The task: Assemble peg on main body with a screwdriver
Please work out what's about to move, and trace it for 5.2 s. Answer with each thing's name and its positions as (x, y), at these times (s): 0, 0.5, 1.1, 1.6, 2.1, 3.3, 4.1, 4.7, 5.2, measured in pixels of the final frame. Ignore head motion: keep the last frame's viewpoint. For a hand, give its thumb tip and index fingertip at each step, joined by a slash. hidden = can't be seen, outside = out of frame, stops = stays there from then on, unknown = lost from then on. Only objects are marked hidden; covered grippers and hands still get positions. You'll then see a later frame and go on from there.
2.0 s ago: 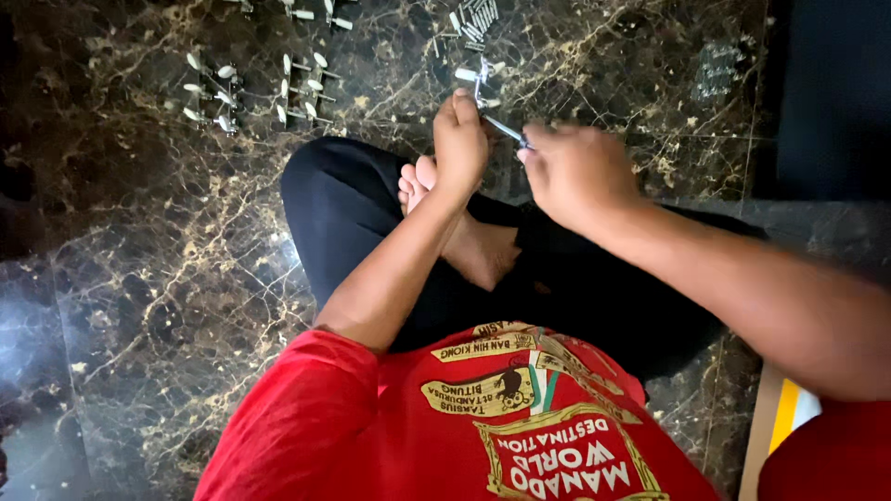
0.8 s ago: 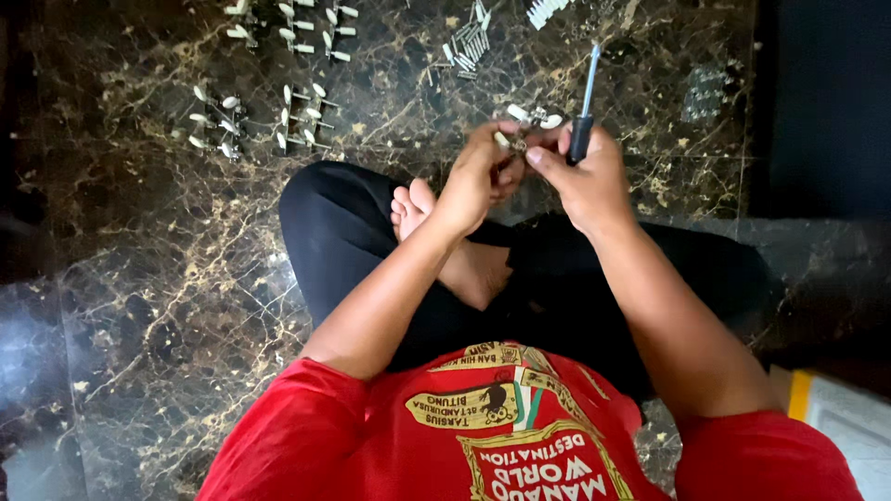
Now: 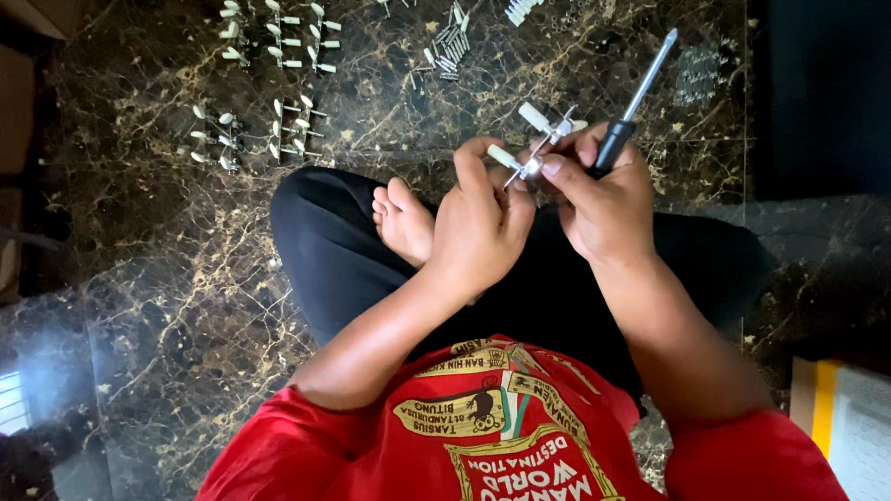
black-handled screwdriver: (632, 109) (576, 118) (484, 225) (480, 224) (475, 224) (472, 226) (470, 219) stops
metal tuner plate with white pegs: (539, 149) (512, 156) (451, 180) (447, 180) (445, 180) (438, 176) (441, 178) (446, 182) (440, 175)
left hand: (518, 184)/(499, 147) (503, 194)/(486, 143) (449, 207)/(427, 166) (444, 204)/(426, 166) (443, 204)/(425, 166) (433, 202)/(423, 177) (432, 206)/(422, 182) (434, 208)/(425, 185) (433, 205)/(420, 173)
right hand: (537, 160)/(582, 163) (524, 165)/(555, 174) (491, 240)/(489, 220) (487, 239)/(485, 220) (480, 239)/(480, 220) (486, 233)/(470, 225) (470, 245)/(484, 205) (487, 238)/(474, 230) (487, 227)/(466, 228)

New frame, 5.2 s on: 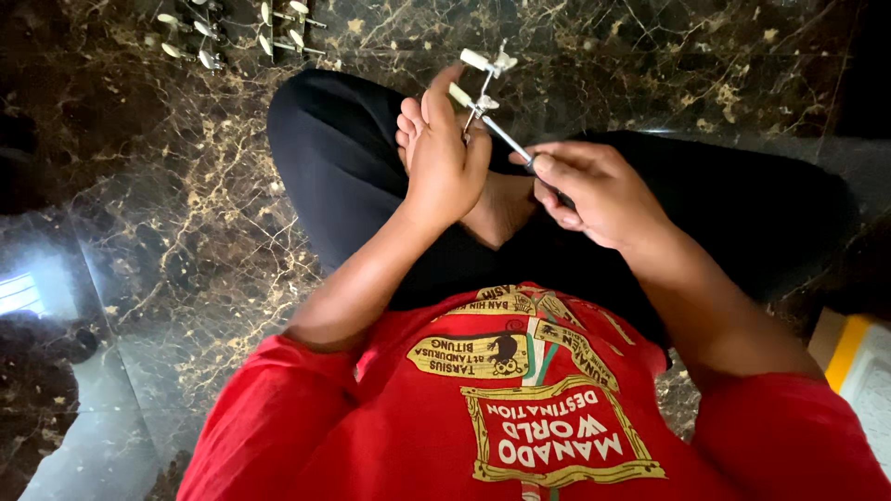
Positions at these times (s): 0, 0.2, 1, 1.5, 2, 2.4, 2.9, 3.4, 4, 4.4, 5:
black-handled screwdriver: (521, 152) (558, 134) (702, 34) (692, 42) (699, 49) (689, 48) (694, 49) (698, 63) (708, 70) (717, 73) (729, 58)
metal tuner plate with white pegs: (483, 92) (461, 79) (558, 119) (592, 145) (599, 156) (593, 156) (591, 154) (588, 158) (574, 154) (579, 164) (588, 160)
left hand: (472, 131)/(458, 87) (464, 117)/(435, 55) (514, 134)/(542, 101) (557, 165)/(565, 146) (565, 157)/(577, 134) (560, 159)/(580, 148) (562, 177)/(564, 153) (563, 164)/(567, 156) (533, 141)/(565, 153) (524, 136)/(585, 189) (542, 145)/(587, 214)
right hand: (541, 164)/(511, 164) (538, 184)/(539, 161) (604, 71)/(647, 83) (620, 84)/(658, 83) (624, 92)/(662, 90) (618, 91)/(653, 92) (616, 94)/(652, 94) (617, 100)/(655, 104) (617, 105)/(650, 112) (620, 112)/(657, 117) (629, 115)/(659, 120)

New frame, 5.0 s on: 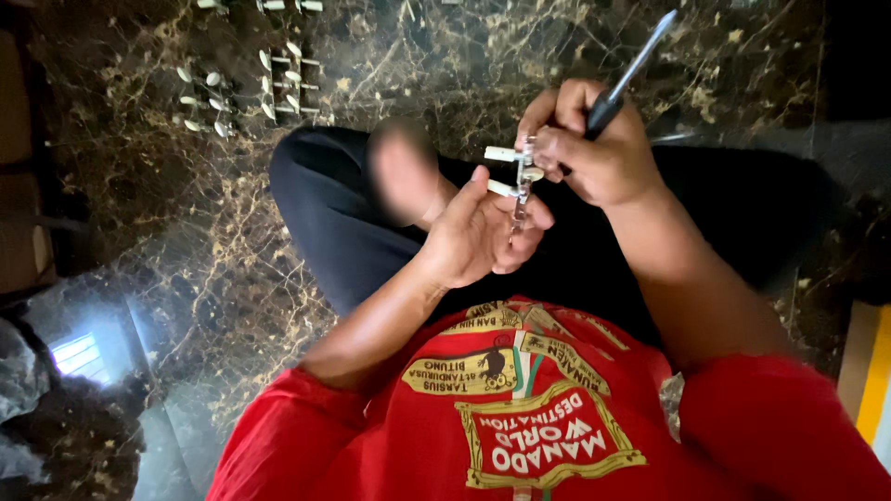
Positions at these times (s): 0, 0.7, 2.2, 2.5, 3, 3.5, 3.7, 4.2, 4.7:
black-handled screwdriver: (621, 86) outside (525, 81) stops
metal tuner plate with white pegs: (522, 184) (491, 61) (429, 23) (428, 8) (426, 15) (426, 8) (423, 7) (440, 15) (437, 25)
tuning peg with white knob: hidden outside outside outside outside outside outside (487, 55) (466, 61)
left hand: (484, 175)/(531, 231) (486, 54)/(493, 56) (423, 24)/(436, 24) (414, 10)/(428, 10) (414, 2)/(441, 4) (415, 2)/(434, 2) outside (420, 3)/(440, 13) (422, 3)/(444, 18)
right hand: (544, 143)/(575, 143) outside/(574, 28) outside outside outside outside outside (489, 50)/(490, 36) (455, 66)/(453, 57)

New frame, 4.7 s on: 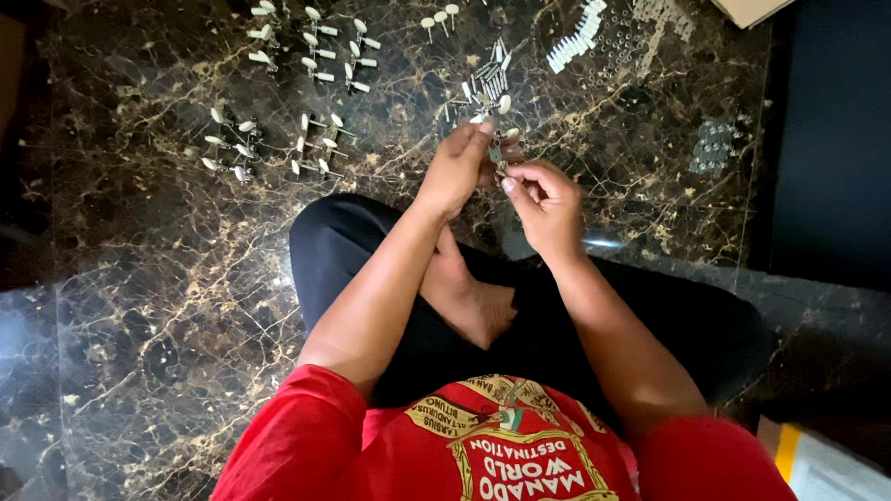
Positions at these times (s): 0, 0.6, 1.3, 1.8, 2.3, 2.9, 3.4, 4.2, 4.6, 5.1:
metal tuner plate with white pegs: (493, 143) (484, 155) (490, 146) (493, 177) (479, 196) (464, 193) (492, 203) (535, 170) (513, 159) (507, 140)
tuning peg with white knob: (510, 177) (500, 180) hidden hidden (493, 224) (500, 228) (506, 230) (545, 203) (525, 188) (518, 170)
left hand: (487, 126)/(498, 139) (480, 136)/(483, 148) (483, 133)/(489, 147) (504, 122)/(531, 134) (486, 145)/(496, 153) (460, 149)/(476, 159) (493, 143)/(503, 149) (507, 154)/(533, 168) (522, 159)/(532, 153) (504, 142)/(517, 134)
right hand: (504, 181)/(505, 175) (496, 174)/(493, 163) (483, 176)/(478, 173) (491, 196)/(488, 192) (480, 217)/(499, 162) (472, 207)/(467, 146) (529, 236)/(524, 222) (522, 213)/(507, 220) (511, 203)/(501, 206) (603, 103)/(605, 97)

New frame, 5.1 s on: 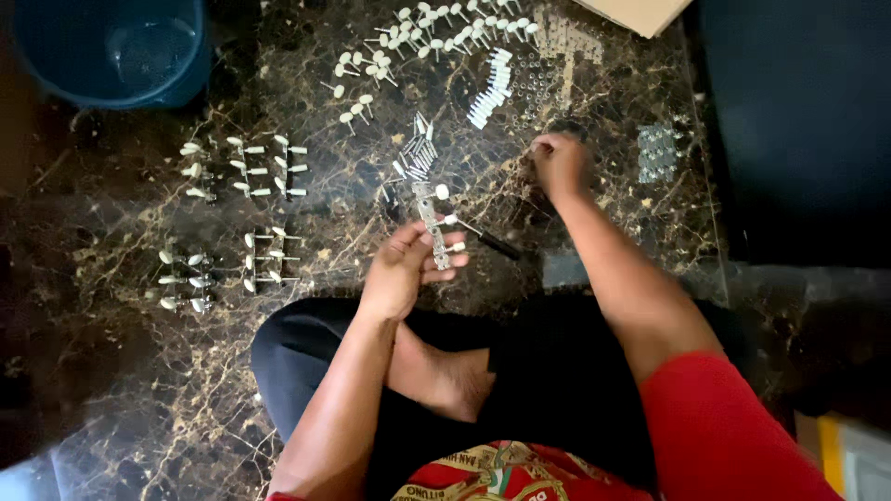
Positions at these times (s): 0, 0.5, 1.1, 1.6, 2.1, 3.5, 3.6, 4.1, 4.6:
metal tuner plate with white pegs: (433, 227) (442, 222) (443, 220) (442, 220) (443, 220) (369, 201) (364, 199) (397, 209) (371, 205)
tuning peg with white knob: (455, 248) (462, 242) (465, 241) (461, 241) (464, 242) (401, 212) (396, 211) (417, 237) (380, 233)
left hand: (429, 232)/(442, 218) (440, 232)/(454, 215) (441, 231)/(454, 213) (439, 229)/(451, 212) (440, 230)/(454, 214) (371, 213)/(376, 200) (367, 214)/(372, 200) (389, 221)/(401, 204) (369, 219)/(375, 193)
right hand: (535, 146)/(535, 141) (554, 134)/(554, 130) (550, 128)/(549, 124) (541, 134)/(544, 130) (526, 131)/(525, 120) (497, 181)/(497, 181) (508, 181)/(505, 176) (493, 189)/(493, 183) (495, 191)/(495, 185)

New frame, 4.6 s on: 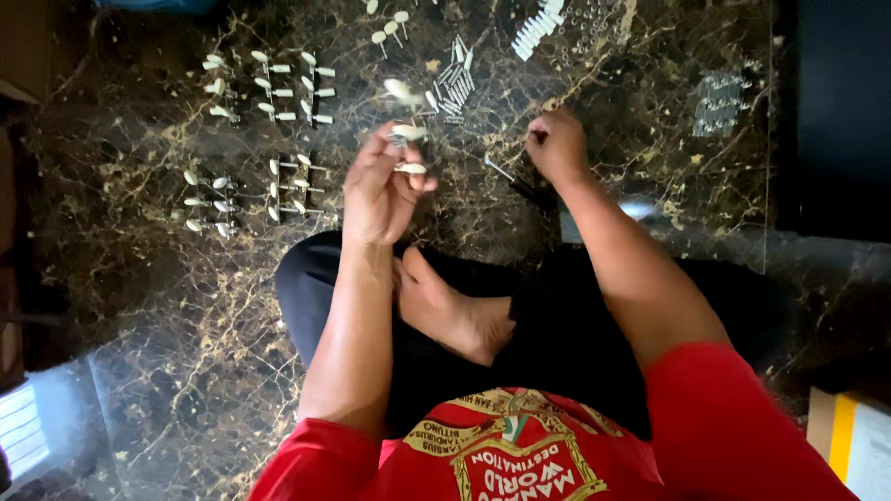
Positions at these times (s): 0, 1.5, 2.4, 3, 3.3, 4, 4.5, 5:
metal tuner plate with white pegs: (404, 136) (416, 129) (437, 140) (438, 147) (438, 149) (442, 151) stops
tuning peg with white knob: (412, 168) (450, 147) (467, 161) (466, 166) stops
left hand: (401, 152)/(409, 124) (420, 147)/(415, 131) (440, 158)/(438, 142) (437, 163)/(433, 149) stops
right hand: (531, 137)/(532, 130) (448, 153)/(454, 157) (456, 166)/(460, 167) (537, 143)/(537, 140) (527, 136)/(530, 130) (534, 136)/(528, 140) (520, 135)/(514, 126) (530, 137)/(527, 136)

